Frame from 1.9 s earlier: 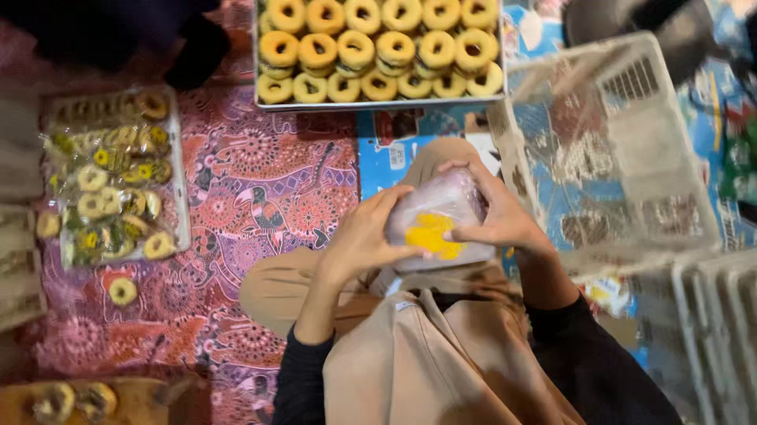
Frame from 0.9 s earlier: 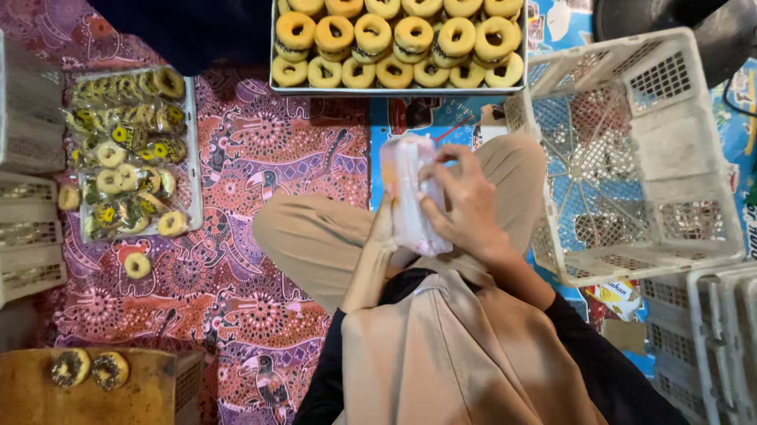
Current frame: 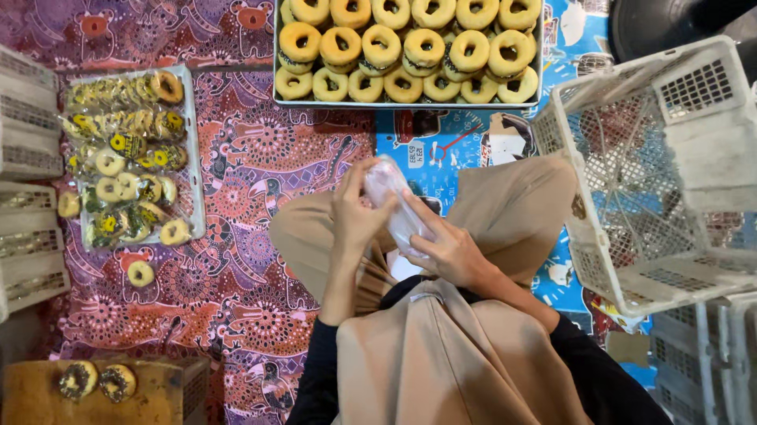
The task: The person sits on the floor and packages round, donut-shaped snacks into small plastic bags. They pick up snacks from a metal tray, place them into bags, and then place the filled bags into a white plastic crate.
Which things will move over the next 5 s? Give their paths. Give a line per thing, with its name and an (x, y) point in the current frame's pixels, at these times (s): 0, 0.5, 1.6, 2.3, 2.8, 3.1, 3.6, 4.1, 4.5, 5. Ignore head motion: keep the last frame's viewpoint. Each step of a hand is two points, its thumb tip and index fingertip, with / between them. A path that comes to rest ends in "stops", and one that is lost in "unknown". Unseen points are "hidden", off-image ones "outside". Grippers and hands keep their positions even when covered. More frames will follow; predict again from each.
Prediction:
pack of plastic bags: (399, 210) (408, 213) (350, 233) (377, 235) (376, 231) (379, 228) (375, 232) (381, 222) (383, 211) (387, 202)
left hand: (395, 195)/(378, 160) (400, 198)/(387, 169) (354, 225)/(319, 203) (370, 229)/(354, 198) (374, 230)/(349, 186) (381, 229)/(348, 186) (379, 230)/(350, 190) (384, 217)/(355, 184) (385, 202)/(354, 180) (383, 193)/(356, 170)
right hand: (405, 256)/(424, 246) (415, 256)/(428, 247) (365, 238)/(370, 229) (394, 223)/(397, 221) (391, 236)/(385, 213) (394, 227)/(387, 214) (392, 221)/(388, 217) (395, 221)/(393, 211) (388, 199)/(389, 189) (398, 199)/(401, 191)

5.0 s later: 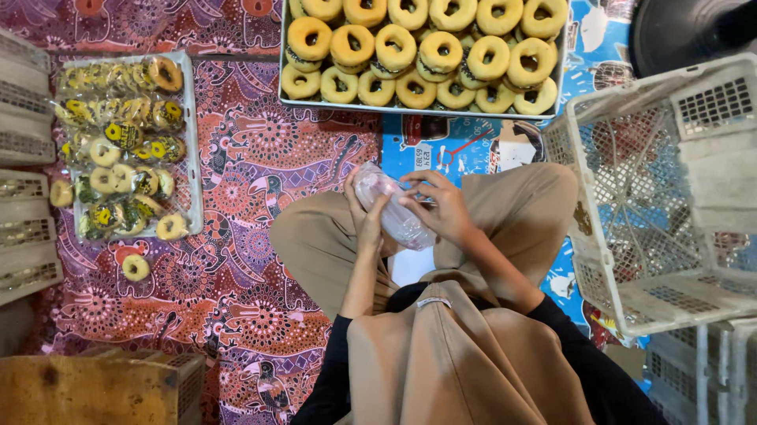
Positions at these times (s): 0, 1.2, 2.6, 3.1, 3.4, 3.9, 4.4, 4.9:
pack of plastic bags: (392, 208) (406, 219) (533, 149) (516, 141) stops
thin stack of yellow-logo bags: hidden hidden (567, 208) (509, 185) (424, 230) (407, 251) (402, 248) (421, 178)
left hand: (387, 195)/(359, 169) (410, 207)/(378, 175) (521, 118)/(514, 117) (381, 241)/(387, 251) (410, 218)/(414, 195) (399, 212)/(409, 215) (395, 203)/(403, 212) (429, 145)/(409, 121)
right hand: (403, 204)/(407, 195) (411, 211)/(415, 199) (586, 233)/(580, 243) (534, 190)/(533, 198) (448, 204)/(448, 204) (399, 228)/(402, 207) (392, 229)/(401, 214) (418, 164)/(425, 162)

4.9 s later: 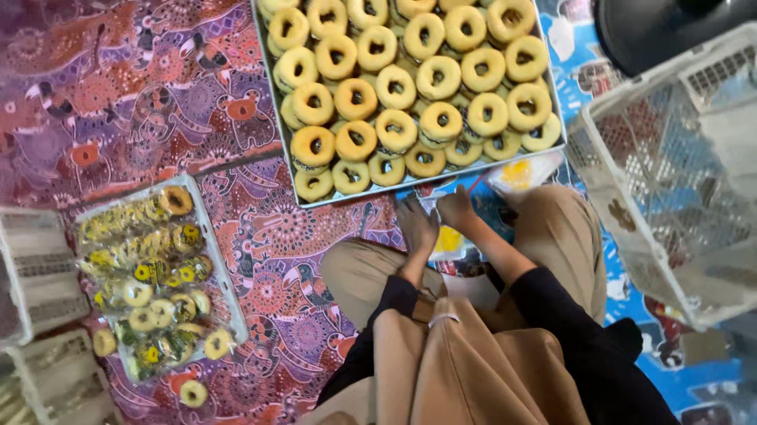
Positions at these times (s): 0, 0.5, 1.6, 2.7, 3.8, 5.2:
clear bag with yellow logo: hidden (446, 257) (386, 202) (416, 211) (461, 230) (483, 286)
chocolate sprinkle donut: (487, 114) (487, 114) (487, 114) (468, 240) (472, 235) hidden
left hand: (441, 197)/(414, 180) (455, 223)/(451, 228) (355, 182)/(360, 176) (419, 223)/(418, 183) (418, 222)/(393, 188) (478, 284)/(475, 278)
right hand: (433, 214)/(439, 210) (447, 252)/(447, 248) (449, 212)/(440, 201) (463, 245)/(518, 207) (472, 247)/(519, 209) (500, 291)/(494, 274)

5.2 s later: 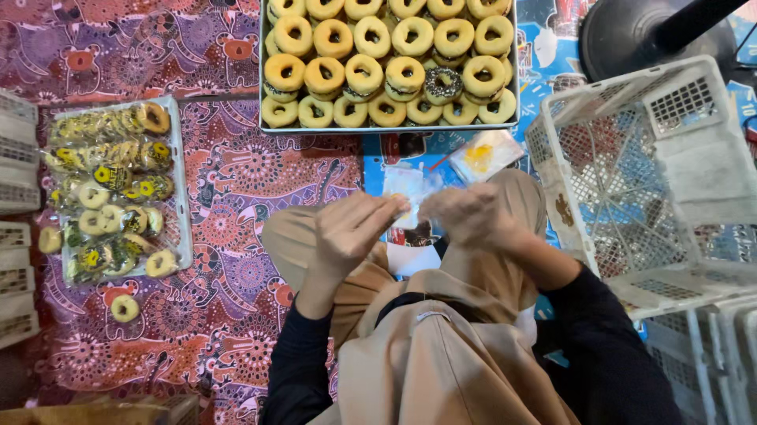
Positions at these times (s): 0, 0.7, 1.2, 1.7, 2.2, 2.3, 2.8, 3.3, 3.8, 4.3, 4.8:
clear bag with yellow logo: (396, 213) (334, 251) (347, 179) stops
chocolate sprinkle donut: hidden (334, 249) (347, 179) stops
clear bag with yellow logo: hidden hidden hidden (412, 212) (435, 184) (442, 173) (373, 173) (386, 168) (394, 171) (404, 204) (426, 200)
chocolate sprinkle donut: (484, 74) (484, 74) (484, 74) (484, 74) (484, 74) (484, 74) (479, 74) (430, 171) (394, 171) hidden hidden
left hand: (394, 213)/(389, 201) (323, 257)/(317, 263) (375, 170)/(370, 157) (422, 177)/(421, 187) (448, 212)/(453, 203) (448, 215)/(454, 199) (337, 159)/(346, 155) (354, 162)/(363, 149) (383, 161)/(384, 130) (392, 171)/(403, 161) (422, 221)/(422, 211)
right hand: (414, 225)/(407, 202) (353, 243)/(351, 248) (401, 203)/(400, 180) (412, 207)/(407, 199) (428, 213)/(427, 183) (428, 208)/(431, 178) (450, 90)/(497, 83) (437, 194)/(447, 155) (414, 191)/(416, 169) (418, 213)/(416, 206) (434, 218)/(435, 205)

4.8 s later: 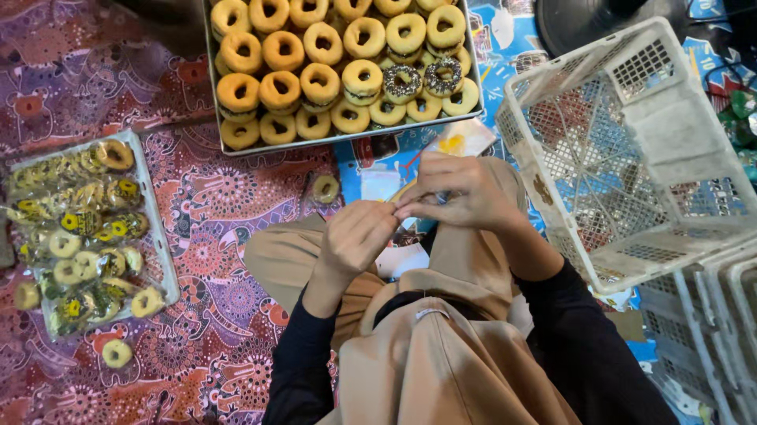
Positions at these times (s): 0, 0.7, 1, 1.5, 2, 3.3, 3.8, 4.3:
clear bag with yellow logo: (396, 203) (369, 214) (347, 218) (326, 225) (329, 192) stops
chocolate sprinkle donut: hidden hidden (347, 221) (326, 224) (329, 192) stops
clear bag with yellow logo: hidden hidden hidden hidden (379, 204) (359, 184) (361, 175) (376, 207)
chocolate sprinkle donut: (444, 77) (444, 77) (444, 77) (444, 77) (444, 77) (389, 192) (362, 178) (356, 192)
left hand: (398, 224)/(396, 214) (365, 233)/(361, 222) (322, 181)/(324, 183) (316, 229)/(310, 239) (379, 180)/(359, 165) (332, 181)/(354, 160) (347, 169)/(354, 143) (358, 182)/(362, 160)
right hand: (410, 218)/(409, 205) (407, 214)/(396, 193) (361, 196)/(353, 175) (372, 211)/(370, 221) (378, 200)/(378, 201) (389, 215)/(405, 184) (387, 198)/(378, 174) (388, 213)/(385, 204)

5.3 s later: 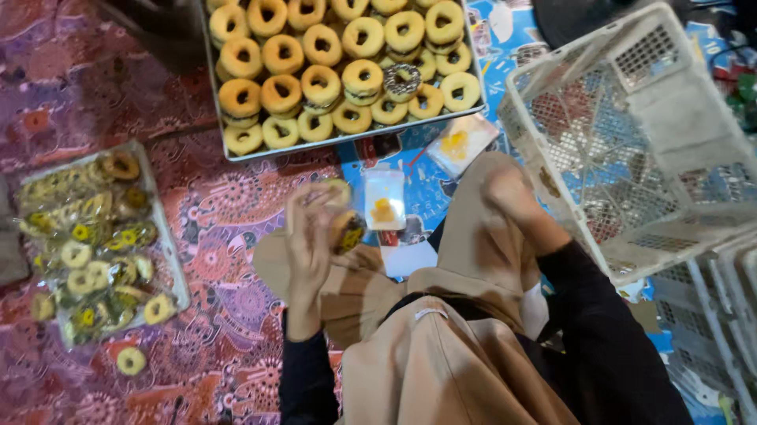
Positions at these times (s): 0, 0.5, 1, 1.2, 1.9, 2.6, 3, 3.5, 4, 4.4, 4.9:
metal tray of donuts: (341, 57) (341, 57) (341, 57) (341, 57) (341, 57) (339, 81) (330, 65) (352, 114) (349, 90) stops
clear bag with yellow logo: (335, 191) (335, 191) (334, 197) (363, 196) (521, 118) hidden hidden hidden hidden hidden hidden
chocolate sprinkle donut: (335, 191) (335, 191) (334, 197) (363, 196) (521, 118) hidden hidden hidden hidden hidden hidden
clear bag with yellow logo: (343, 227) (331, 263) (337, 198) (364, 194) (521, 120) hidden hidden hidden hidden hidden hidden
chocolate sprinkle donut: (345, 231) (332, 261) (337, 198) (364, 195) (520, 123) hidden hidden hidden hidden hidden hidden
left hand: (324, 208)/(333, 197) (319, 258)/(318, 266) (336, 170)/(332, 180) (345, 178)/(362, 189) (423, 174)/(436, 167) (239, 161)/(291, 131) (238, 152)/(269, 109) (253, 190)/(284, 146) (391, 205)/(369, 188) (391, 166)/(398, 174) (389, 229)/(369, 195)
right hand: (444, 205)/(433, 183) (342, 252)/(346, 262) (325, 180)/(358, 175) (345, 202)/(367, 173) (510, 113)/(526, 97) (461, 103)/(416, 81) (459, 94)/(424, 64) (467, 134)/(422, 116) (359, 178)/(353, 156) (383, 200)/(377, 193) (402, 229)/(399, 197)

